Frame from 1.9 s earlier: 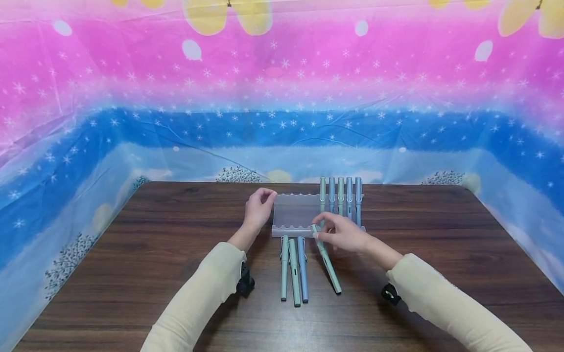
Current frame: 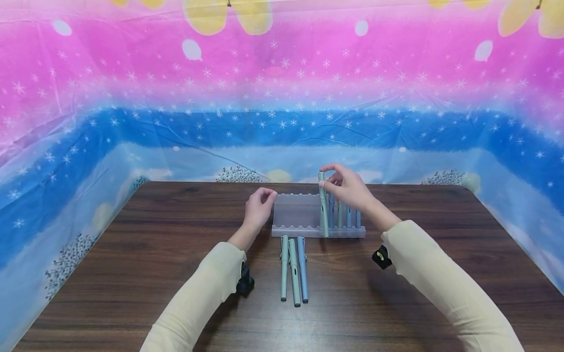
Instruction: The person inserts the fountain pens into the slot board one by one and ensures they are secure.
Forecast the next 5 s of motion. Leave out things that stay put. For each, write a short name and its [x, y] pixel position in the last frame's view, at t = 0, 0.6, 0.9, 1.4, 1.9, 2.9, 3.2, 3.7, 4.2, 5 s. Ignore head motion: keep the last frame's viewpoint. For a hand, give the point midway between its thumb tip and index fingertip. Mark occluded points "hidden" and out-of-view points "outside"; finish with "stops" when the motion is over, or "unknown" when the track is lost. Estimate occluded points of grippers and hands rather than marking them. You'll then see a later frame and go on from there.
mint green fountain pen: [324, 204] [322, 198] [318, 195] [314, 198] stops
right hand: [312, 178] [312, 170] [311, 172] [311, 173] [310, 178] [308, 185] [306, 187] [306, 186] [307, 185] [305, 216]

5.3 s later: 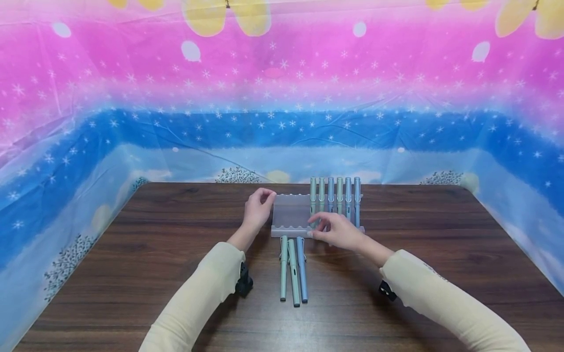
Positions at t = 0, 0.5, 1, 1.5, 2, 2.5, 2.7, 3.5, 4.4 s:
blue fountain pen: [302, 270] [302, 270] [302, 270] [308, 272] [320, 271] [323, 271] [316, 276] [324, 274] [322, 251]
right hand: [303, 226] [298, 237] [294, 240] [294, 244] [297, 246] [297, 241] [296, 244] [299, 244] [301, 221]

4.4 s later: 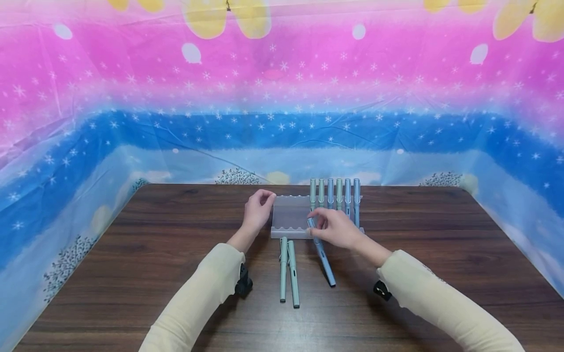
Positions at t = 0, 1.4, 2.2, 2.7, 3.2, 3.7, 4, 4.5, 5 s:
blue fountain pen: [322, 252] [312, 203] [306, 203] stops
right hand: [301, 222] [300, 176] [298, 180] [295, 185] stops

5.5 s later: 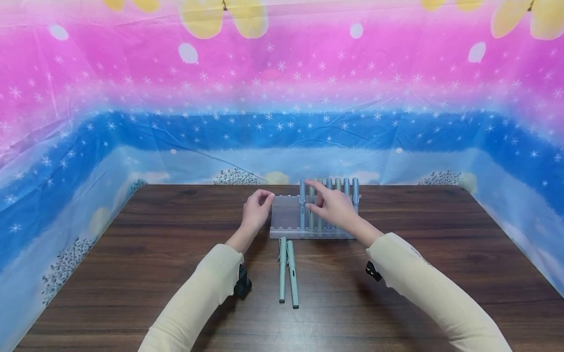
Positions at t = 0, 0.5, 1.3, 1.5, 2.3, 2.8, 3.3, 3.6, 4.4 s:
mint green fountain pen: [293, 275] [293, 275] [293, 275] [293, 275] [300, 274] [313, 272] [314, 271] [312, 265] [307, 254]
right hand: [299, 193] [297, 218] [290, 238] [287, 241] [281, 246] [285, 246] [287, 244] [288, 237] [288, 223]

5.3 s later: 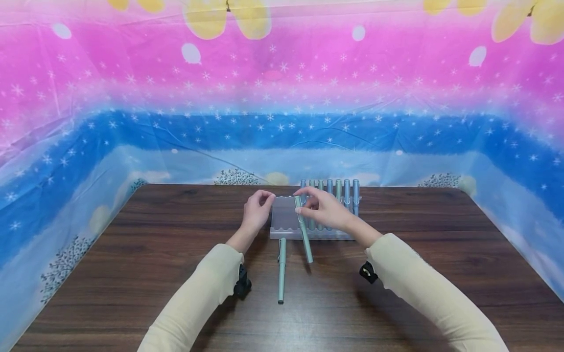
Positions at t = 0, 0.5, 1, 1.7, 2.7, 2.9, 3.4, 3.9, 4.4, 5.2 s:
mint green fountain pen: [304, 230] [302, 217] [301, 205] [298, 205] stops
right hand: [290, 202] [292, 190] [293, 181] [292, 183] [290, 186] stops

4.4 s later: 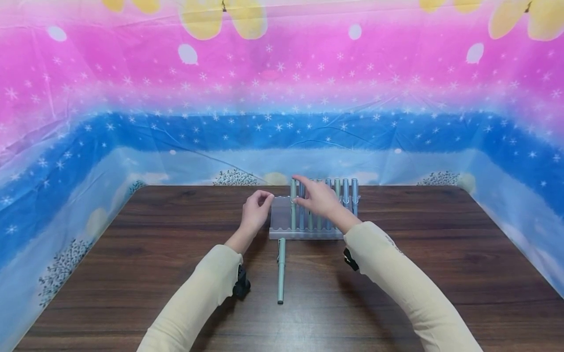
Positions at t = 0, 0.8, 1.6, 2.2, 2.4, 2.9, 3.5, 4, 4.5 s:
mint green fountain pen: [281, 271] [281, 271] [281, 271] [281, 271] [281, 271] [281, 271] [282, 271] [295, 277] [302, 277]
right hand: [287, 187] [287, 187] [288, 208] [288, 232] [287, 236] [282, 240] [275, 243] [280, 246] [281, 247]

